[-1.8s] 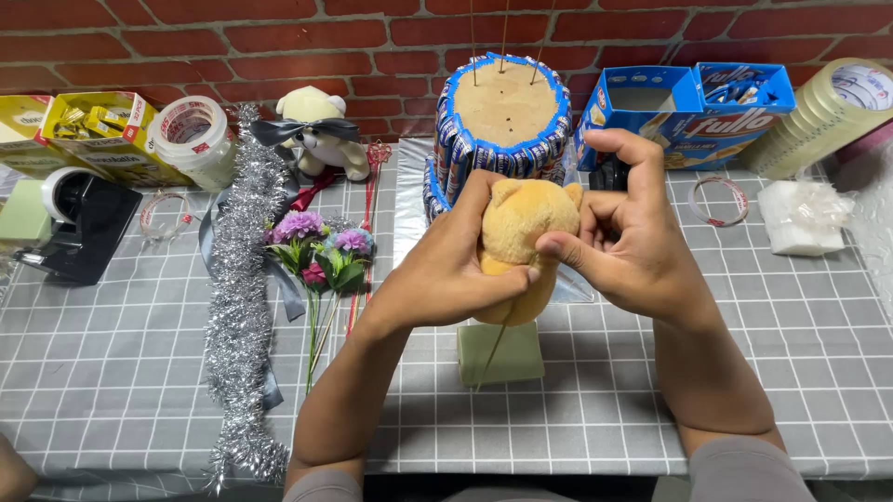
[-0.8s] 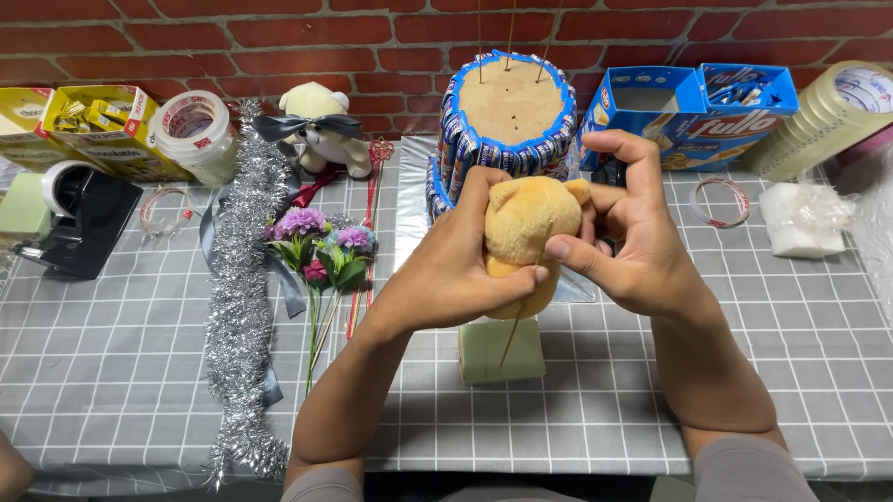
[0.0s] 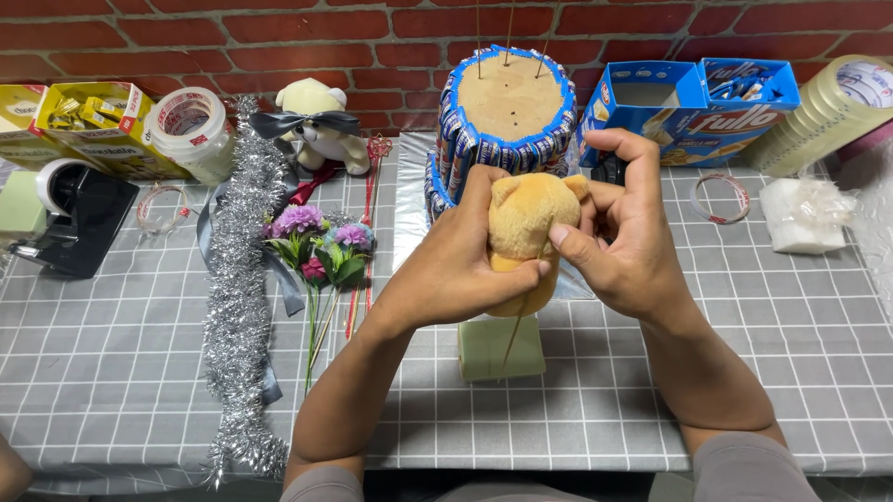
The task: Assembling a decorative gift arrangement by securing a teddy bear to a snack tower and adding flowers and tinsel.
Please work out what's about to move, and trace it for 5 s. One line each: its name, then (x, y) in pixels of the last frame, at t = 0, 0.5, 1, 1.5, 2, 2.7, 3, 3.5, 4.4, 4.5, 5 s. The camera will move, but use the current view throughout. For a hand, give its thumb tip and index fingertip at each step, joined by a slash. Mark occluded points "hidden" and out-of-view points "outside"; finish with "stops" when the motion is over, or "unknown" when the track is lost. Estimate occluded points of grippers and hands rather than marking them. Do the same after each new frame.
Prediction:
wooden skewer: (519, 315) (519, 315) (521, 306) (527, 291) (521, 291) (525, 290) (522, 288) (522, 290) (527, 310) stops
left hand: (544, 265)/(516, 202) (547, 261)/(512, 199) (540, 260)/(512, 196) (543, 253)/(521, 181) (532, 241)/(526, 169) (539, 243)/(531, 177) (537, 243)/(530, 174) (533, 243)/(528, 175) (503, 268)/(534, 183) (493, 271)/(533, 190) (490, 273)/(525, 191)
right hand: (553, 230)/(588, 143) (544, 236)/(589, 140) (559, 227)/(593, 135) (579, 213)/(616, 135) (662, 221)/(670, 211) (654, 222)/(653, 222) (661, 228)/(664, 214) (657, 257)/(663, 251) (658, 250)/(659, 249) (655, 257)/(655, 249) (569, 293)/(581, 257)

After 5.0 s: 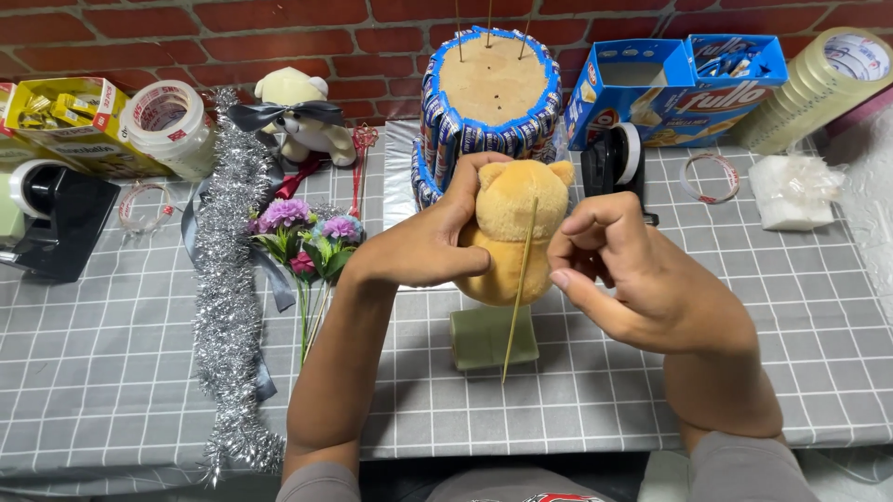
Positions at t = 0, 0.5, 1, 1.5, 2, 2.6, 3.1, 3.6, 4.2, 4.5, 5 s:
tan teddy bear: (515, 231) (517, 227) (513, 224) (511, 224) (512, 231) (513, 235) (509, 233) (508, 229) (505, 226) (505, 227) (502, 218)
wooden skewer: (520, 289) (526, 283) (522, 278) (518, 275) (514, 284) (514, 287) (508, 287) (507, 286) stops
left hand: (479, 257)/(512, 172) (493, 264)/(511, 167) (516, 269)/(509, 160) (512, 253)/(502, 164) (511, 260)/(508, 169) (512, 263)/(515, 176) (499, 262)/(506, 169) (511, 261)/(501, 155) (507, 260)/(494, 149) (510, 260)/(498, 149) (507, 257)/(489, 139)
right hand: (559, 274)/(569, 236) (541, 264)/(552, 225) (539, 260)/(548, 217) (533, 259)/(549, 207) (529, 263)/(555, 209) (530, 268)/(556, 206) (535, 266)/(562, 200) (529, 258)/(571, 184) (521, 258)/(563, 181) (521, 255)/(564, 181) (638, 193)/(638, 174)

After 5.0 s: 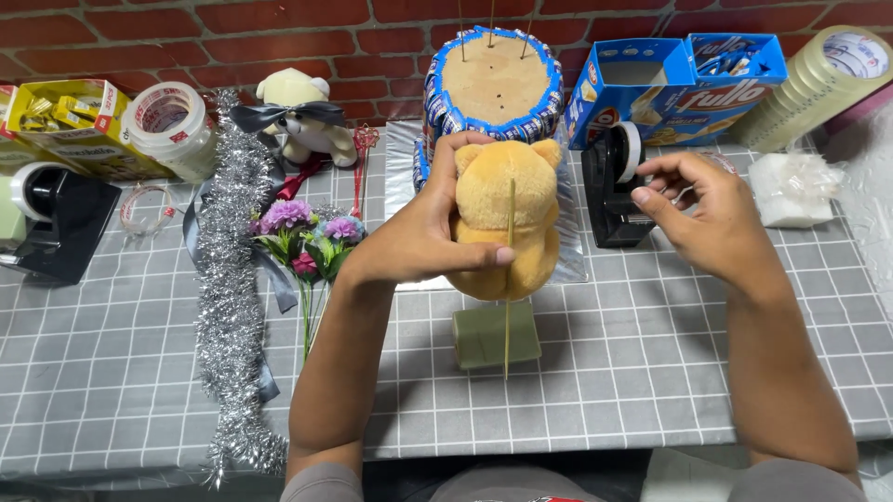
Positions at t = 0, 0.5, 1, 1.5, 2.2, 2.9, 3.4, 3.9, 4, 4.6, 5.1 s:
tan teddy bear: (505, 219) (510, 225) (511, 225) (513, 226) (517, 210) (505, 208) (513, 212) (509, 212) (509, 211) (499, 203) (500, 198)
wooden skewer: (508, 280) (513, 282) (513, 282) (513, 285) (523, 277) (516, 267) (523, 268) (524, 268) (523, 268) (509, 258) (510, 256)
left hand: (511, 257)/(491, 141) (517, 255)/(500, 152) (518, 256)/(496, 154) (516, 257)/(498, 152) (501, 251)/(498, 143) (500, 309)/(498, 133) (520, 301)/(509, 135) (523, 277)/(505, 137) (525, 276)/(507, 137) (507, 266)/(482, 125) (513, 265)/(474, 119)
right hand: (639, 193)/(638, 174) (640, 199)/(634, 206) (649, 208)/(647, 203) (640, 235)/(640, 237) (646, 242)/(641, 234) (548, 286)/(553, 259) (535, 277)/(543, 254) (531, 272)/(546, 243) (531, 272)/(547, 241) (516, 263)/(558, 205) (520, 258)/(567, 176)

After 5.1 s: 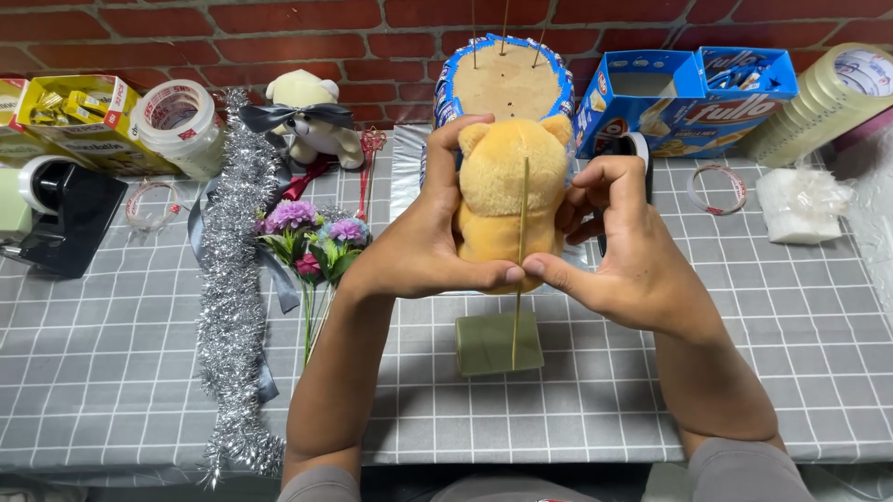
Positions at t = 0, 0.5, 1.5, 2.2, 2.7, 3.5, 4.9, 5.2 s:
tan teddy bear: (512, 205) (512, 205) (509, 209) (530, 216) (525, 222) (529, 219) outside outside
wooden skewer: (520, 264) (521, 268) (535, 268) (522, 288) (512, 301) hidden hidden hidden
left hand: (523, 273)/(489, 125) (524, 279)/(494, 125) (502, 246)/(493, 129) (547, 294)/(522, 172) (522, 263)/(451, 150) (518, 235)/(508, 161) outside outside
right hand: (529, 266)/(579, 185) (528, 272)/(576, 186) (503, 370)/(542, 173) (595, 277)/(515, 172) (549, 259)/(528, 178) (531, 253)/(523, 198) outside outside

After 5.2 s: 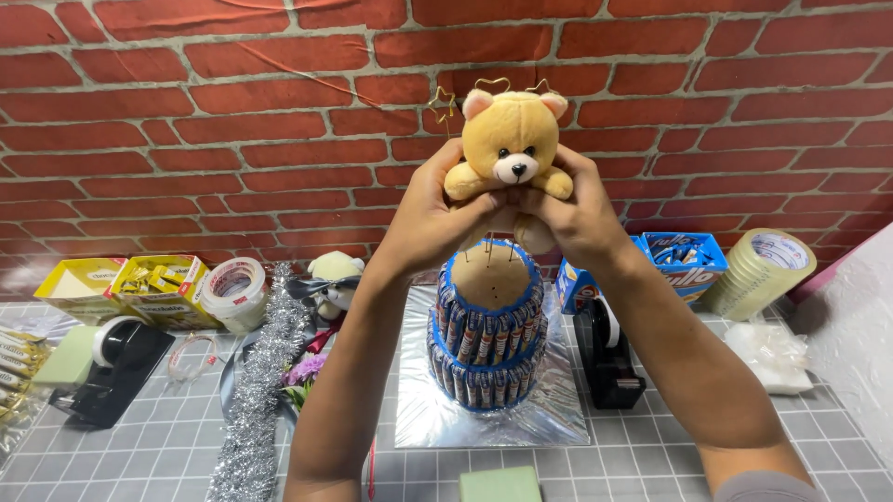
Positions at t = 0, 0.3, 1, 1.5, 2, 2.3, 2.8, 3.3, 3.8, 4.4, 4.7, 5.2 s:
tan teddy bear: (511, 167) (505, 178) (495, 227) (487, 241) (487, 245) (486, 247) (497, 249) stops
left hand: (498, 194)/(497, 145) (498, 206)/(496, 159) (493, 244)/(489, 213) (488, 263)/(485, 230) (482, 270)/(481, 249) (483, 270)/(485, 244) (496, 273)/(484, 222) (466, 305)/(451, 275) (464, 303)/(445, 271) (419, 294)/(432, 285) (423, 314)/(432, 287) (370, 323)/(378, 318)
right hand: (503, 197)/(502, 180) (498, 208)/(497, 183) (512, 181)/(488, 161) (484, 223)/(477, 187) (485, 230)/(477, 197) (481, 233)/(477, 202) (544, 260)/(549, 220) (531, 303)/(549, 283) (532, 298)/(553, 281) (571, 286)/(562, 291) (563, 304)/(550, 283) (546, 392)/(538, 376)

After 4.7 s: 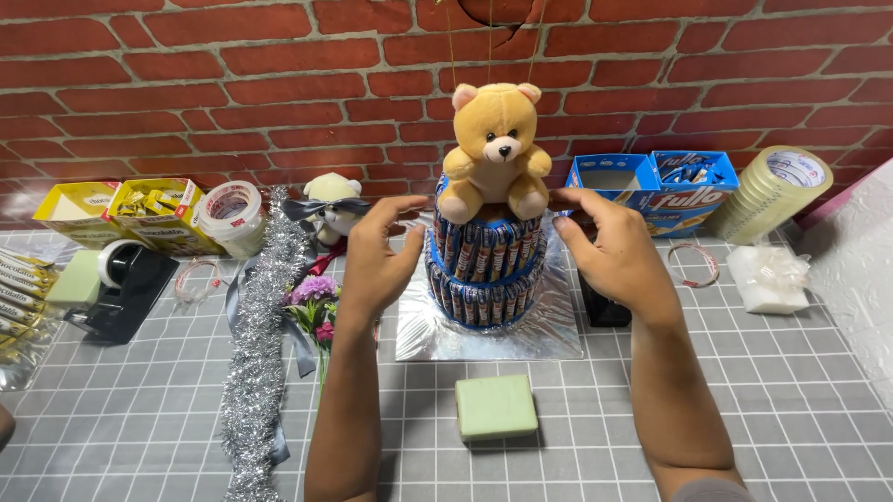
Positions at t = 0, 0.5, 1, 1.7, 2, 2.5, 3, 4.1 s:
blue and purple artificial flower sprig: (348, 302) (348, 302) (352, 321) (359, 306) (379, 278) (500, 279) (545, 304) (519, 262)
left hand: (420, 226)/(429, 199) (368, 240)/(376, 236) (369, 309)/(362, 295) (347, 299)/(351, 280) (367, 277)/(372, 258) (471, 297)/(477, 287) (501, 326)/(508, 268) (505, 299)/(501, 311)
right hand: (564, 215)/(552, 195) (543, 302)/(536, 289) (509, 313)/(505, 300) (506, 314)/(501, 294) (506, 316)/(502, 295) (504, 341)/(533, 336) (534, 315)/(566, 312) (496, 327)/(505, 320)

